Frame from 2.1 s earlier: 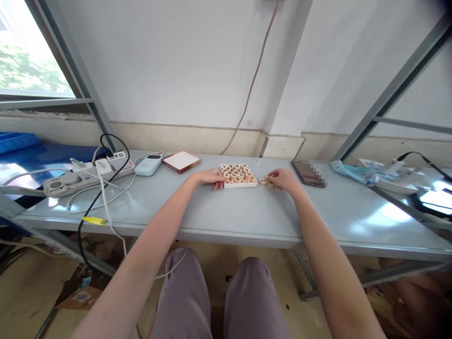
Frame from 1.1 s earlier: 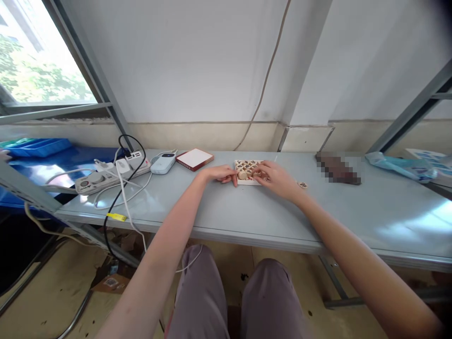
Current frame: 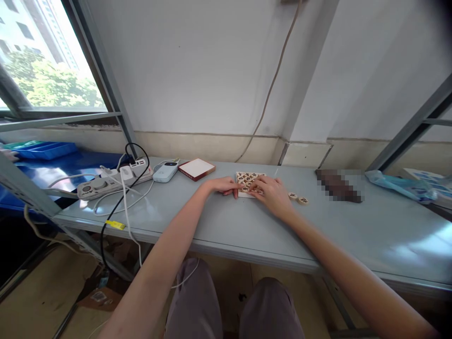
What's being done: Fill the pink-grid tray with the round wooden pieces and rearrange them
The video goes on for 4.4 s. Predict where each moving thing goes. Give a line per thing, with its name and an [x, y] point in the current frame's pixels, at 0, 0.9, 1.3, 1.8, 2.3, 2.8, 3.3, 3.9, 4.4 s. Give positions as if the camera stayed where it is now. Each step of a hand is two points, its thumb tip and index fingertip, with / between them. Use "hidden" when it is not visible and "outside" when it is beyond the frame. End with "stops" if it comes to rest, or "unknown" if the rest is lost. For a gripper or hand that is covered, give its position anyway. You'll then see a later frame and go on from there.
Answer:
round wooden chess piece: [292, 196] [292, 196] [284, 194] [262, 189] [265, 190] hidden hidden hidden hidden
round wooden chess piece: hidden hidden hidden hidden hidden [290, 195] [265, 189] [268, 187] hidden
round wooden chess piece: [303, 200] [303, 200] [303, 200] [303, 200] hidden hidden hidden hidden [288, 195]
right hand: [251, 189]/[252, 192] [285, 197]/[284, 192] [278, 195]/[277, 191] [258, 192]/[256, 185] [264, 186]/[265, 190] [288, 197]/[286, 194] [261, 191]/[259, 187] [272, 184]/[273, 189] [282, 192]/[289, 194]

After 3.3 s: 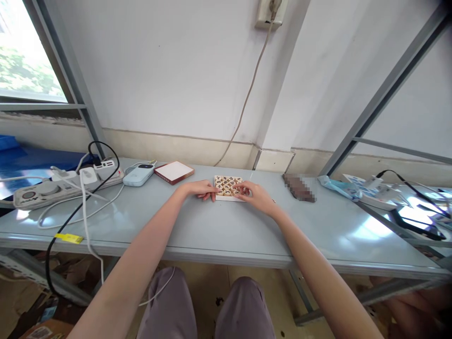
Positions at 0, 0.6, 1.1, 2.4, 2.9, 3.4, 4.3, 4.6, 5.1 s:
red and yellow chess box lid: [174, 172] [174, 172] [174, 172] [174, 172] [174, 172] [174, 172] [221, 141] [244, 158] [240, 177]
round wooden chess piece: hidden hidden [259, 197] [246, 192] [246, 191] [245, 193] hidden hidden hidden
left hand: [222, 192]/[214, 203] [222, 191]/[214, 203] [223, 192]/[214, 203] [220, 188]/[215, 199] [219, 188]/[213, 196] [201, 177]/[201, 176] [213, 164]/[212, 161] [233, 187]/[230, 187] [254, 211]/[256, 199]
right hand: [237, 194]/[235, 190] [246, 187]/[247, 192] [255, 195]/[261, 196] [245, 195]/[245, 194] [247, 195]/[247, 194] [247, 192]/[245, 193] [254, 180]/[250, 174] [250, 182]/[248, 167] [244, 193]/[239, 189]

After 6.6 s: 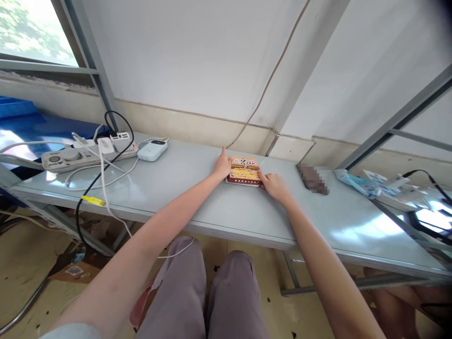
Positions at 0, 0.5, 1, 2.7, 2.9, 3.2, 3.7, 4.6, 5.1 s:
red and yellow chess box lid: [244, 171] [243, 172] [245, 170] [246, 164] [246, 164] [247, 164] [255, 156] [192, 150] [192, 150]
left hand: [229, 158]/[224, 147] [236, 161]/[229, 154] [230, 157]/[225, 150] [220, 148]/[223, 151] [224, 152]/[225, 155] [234, 156]/[232, 151] [243, 172]/[241, 153] [224, 152]/[225, 146] [233, 147]/[231, 142]

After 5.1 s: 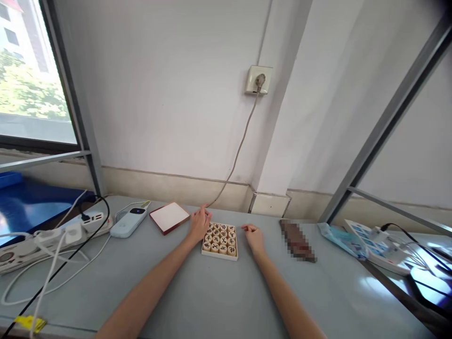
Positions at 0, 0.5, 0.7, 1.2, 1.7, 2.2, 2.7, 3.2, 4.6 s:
round wooden chess piece: hidden hidden hidden [231, 228] [241, 226] stops
round wooden chess piece: hidden hidden hidden hidden hidden [230, 230] [244, 233] hidden hidden
left hand: [210, 212]/[209, 206] [209, 216]/[211, 223] [209, 220]/[211, 225] [209, 222]/[212, 223] [208, 224]/[211, 223] [207, 220]/[210, 219] stops

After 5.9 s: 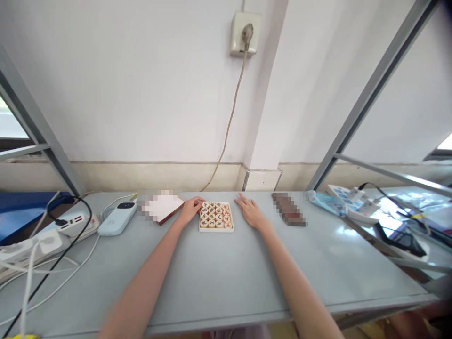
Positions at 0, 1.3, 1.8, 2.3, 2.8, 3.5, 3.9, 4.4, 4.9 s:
white square tray of pieces: [216, 217] [216, 217] [216, 217] [216, 217] [216, 217] [221, 224] stops
round wooden chess piece: hidden hidden hidden hidden hidden [228, 208] [252, 202] [259, 204] hidden
right hand: [243, 207]/[235, 201] [259, 209]/[260, 203] [262, 210]/[253, 203] [271, 214]/[259, 203] [242, 211]/[231, 201] [231, 210]/[228, 206] [258, 208]/[251, 202] [234, 213]/[228, 207] [240, 211]/[238, 208]

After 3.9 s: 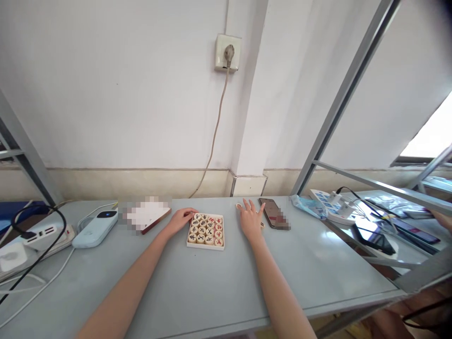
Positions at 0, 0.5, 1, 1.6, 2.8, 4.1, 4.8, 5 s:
round wooden chess piece: hidden hidden [223, 214] [244, 208] hidden hidden hidden hidden
right hand: [244, 212]/[239, 206] [220, 218]/[214, 212] [226, 215]/[224, 213] [217, 231]/[204, 228] [208, 245]/[205, 241] [210, 222]/[200, 218] [217, 222]/[207, 217] [209, 229]/[197, 224]

